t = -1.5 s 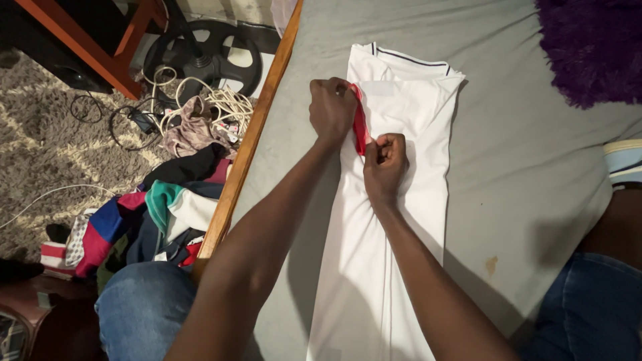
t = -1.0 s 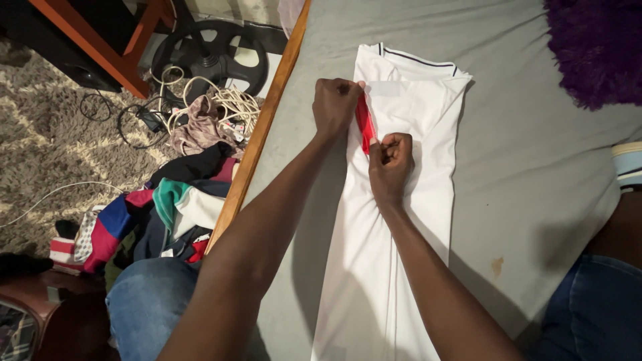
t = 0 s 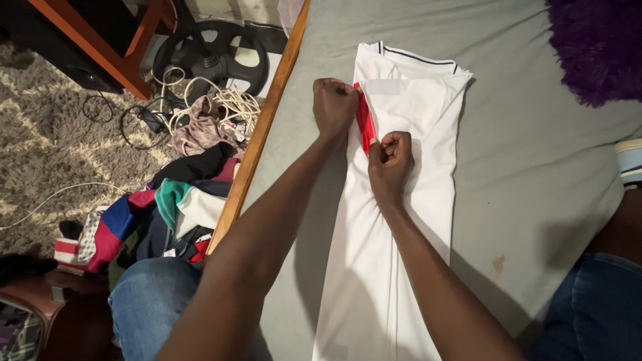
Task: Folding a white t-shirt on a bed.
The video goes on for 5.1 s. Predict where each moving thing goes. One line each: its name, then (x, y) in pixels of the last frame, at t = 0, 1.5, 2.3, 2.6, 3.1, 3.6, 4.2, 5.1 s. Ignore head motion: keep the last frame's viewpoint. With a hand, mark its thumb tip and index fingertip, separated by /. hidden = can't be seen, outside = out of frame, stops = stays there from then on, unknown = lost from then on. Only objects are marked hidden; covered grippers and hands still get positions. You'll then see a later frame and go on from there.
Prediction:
left hand: (357, 91)/(351, 96) (356, 83)/(348, 90) (352, 82)/(343, 88) (350, 81)/(341, 90) (352, 81)/(342, 93) (346, 79)/(339, 85) (352, 82)/(342, 82) (393, 63)/(385, 63)
right hand: (375, 142)/(384, 143) (372, 141)/(380, 143) (372, 143)/(376, 140) (364, 140)/(368, 139) (355, 152)/(364, 140) (364, 149)/(360, 142) (364, 148)/(362, 138) (367, 145)/(374, 132)

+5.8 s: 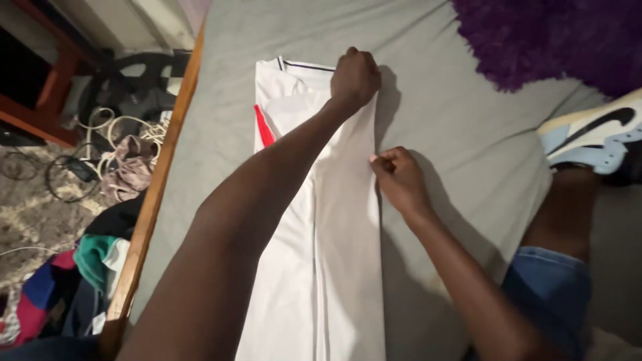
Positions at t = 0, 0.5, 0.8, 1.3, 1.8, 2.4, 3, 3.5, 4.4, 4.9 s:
left hand: (373, 70)/(370, 70) (371, 62)/(364, 60) (377, 64)/(364, 66) (362, 63)/(363, 62) (372, 64)/(371, 60) (375, 42)/(361, 50) (365, 57)/(358, 53) (387, 112)/(381, 83) (263, 107)/(254, 102) (277, 105)/(262, 106)
right hand: (371, 159)/(378, 165) (372, 157)/(379, 171) (377, 154)/(389, 157) (316, 193)/(342, 153) (322, 184)/(355, 145) (324, 181)/(355, 145) (322, 183)/(352, 144) (323, 187)/(354, 153) (349, 165)/(369, 134) (328, 168)/(319, 155)

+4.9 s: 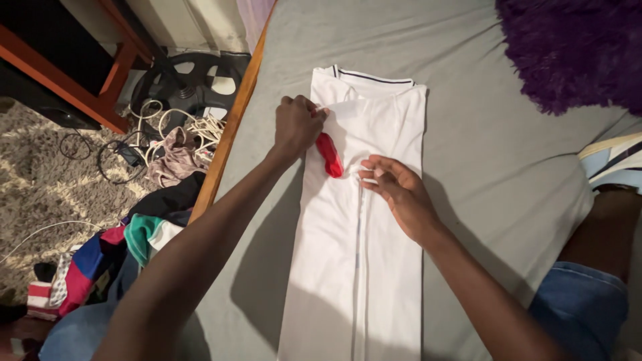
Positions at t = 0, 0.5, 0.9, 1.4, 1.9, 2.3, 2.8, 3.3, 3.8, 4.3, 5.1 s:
left hand: (328, 111)/(312, 112) (366, 86)/(352, 86) (388, 98)/(386, 97) (382, 178)/(394, 148) (392, 191)/(404, 166) (410, 183)/(404, 150) (415, 180)/(403, 144) (378, 140)/(376, 127) (335, 112)/(342, 117) (323, 127)/(325, 111) (355, 102)/(353, 98)
right hand: (377, 171)/(368, 160) (406, 147)/(392, 140) (435, 133)/(411, 125) (434, 137)/(415, 129) (460, 132)/(451, 117) (460, 131)/(451, 117) (453, 137)/(444, 125) (435, 140)/(433, 107) (350, 142)/(351, 126) (360, 193)/(372, 176) (406, 176)/(394, 172)

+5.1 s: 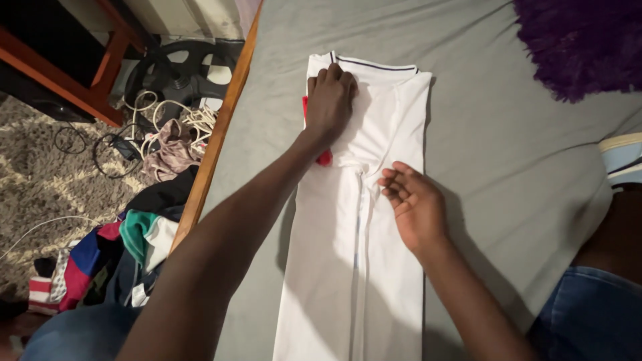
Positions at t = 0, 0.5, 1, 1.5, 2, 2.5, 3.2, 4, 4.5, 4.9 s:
left hand: (354, 90)/(352, 86) (374, 115)/(369, 86) (435, 108)/(426, 76) (426, 113)/(419, 81) (409, 124)/(399, 91) (433, 131)/(429, 100) (432, 107)/(425, 77) (359, 175)/(369, 153) (347, 161)/(359, 156) (341, 172)/(364, 154)
right hand: (409, 172)/(396, 167) (420, 172)/(400, 167) (415, 172)/(397, 162) (412, 176)/(398, 165) (413, 175)/(398, 166) (420, 179)/(407, 163) (422, 176)/(413, 161) (351, 212)/(372, 202) (363, 207)/(364, 198) (357, 210)/(361, 196)

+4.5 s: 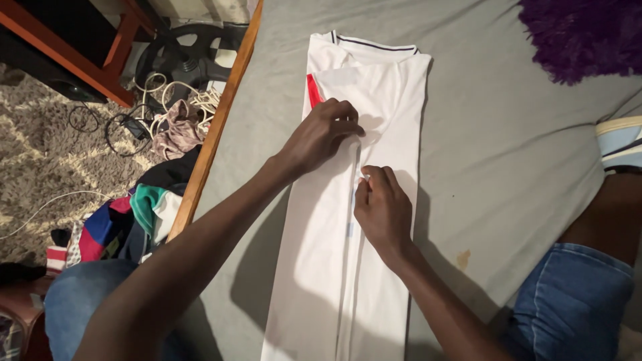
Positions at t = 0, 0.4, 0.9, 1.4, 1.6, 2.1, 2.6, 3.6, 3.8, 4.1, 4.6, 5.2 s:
white t-shirt with red cuffs: (351, 198) (353, 197) (354, 198) (354, 188) (357, 185) (357, 186) (359, 192) (343, 192) (343, 191) (343, 192) (345, 186) (346, 187)
left hand: (348, 137)/(360, 133) (343, 148)/(365, 130) (308, 125)/(313, 100) (326, 76)/(309, 71) (325, 67)/(313, 65) (323, 55)/(316, 59) (332, 66)/(318, 65) (418, 39)/(415, 42) (414, 43)/(413, 41) (414, 46)/(410, 43) (396, 76)/(403, 67) (408, 87)/(408, 65)
right hand: (363, 182)/(364, 173) (357, 184)/(361, 172) (361, 181)/(363, 171) (332, 149)/(339, 128) (327, 139)/(326, 121) (315, 128)/(316, 118) (377, 145)/(396, 121) (414, 135)/(403, 118) (423, 135)/(408, 119) (425, 135)/(405, 122) (428, 134)/(409, 119) (429, 134)/(404, 124)

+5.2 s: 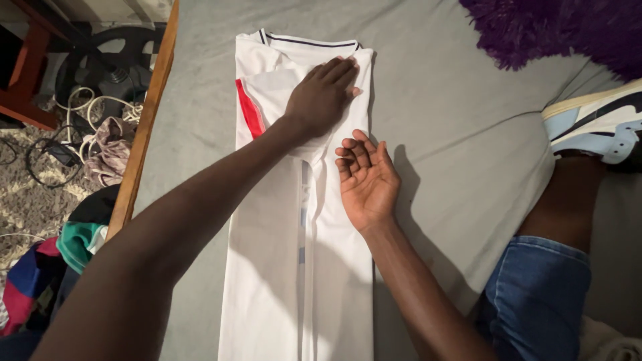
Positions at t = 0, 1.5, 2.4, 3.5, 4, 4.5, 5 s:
white t-shirt with red cuffs: (302, 209) (304, 232) (300, 236) (304, 230) (297, 237) (295, 247) (293, 250)
left hand: (358, 91)/(356, 66) (304, 167)/(293, 173) (306, 154)/(300, 157) (287, 251)/(292, 243) (267, 337)/(281, 334) (259, 341)/(291, 336) outside
right hand: (383, 144)/(357, 134) (310, 263)/(321, 258) (300, 277)/(308, 274) (337, 248)/(314, 243) (338, 319)/(313, 321) (349, 325)/(325, 327) outside

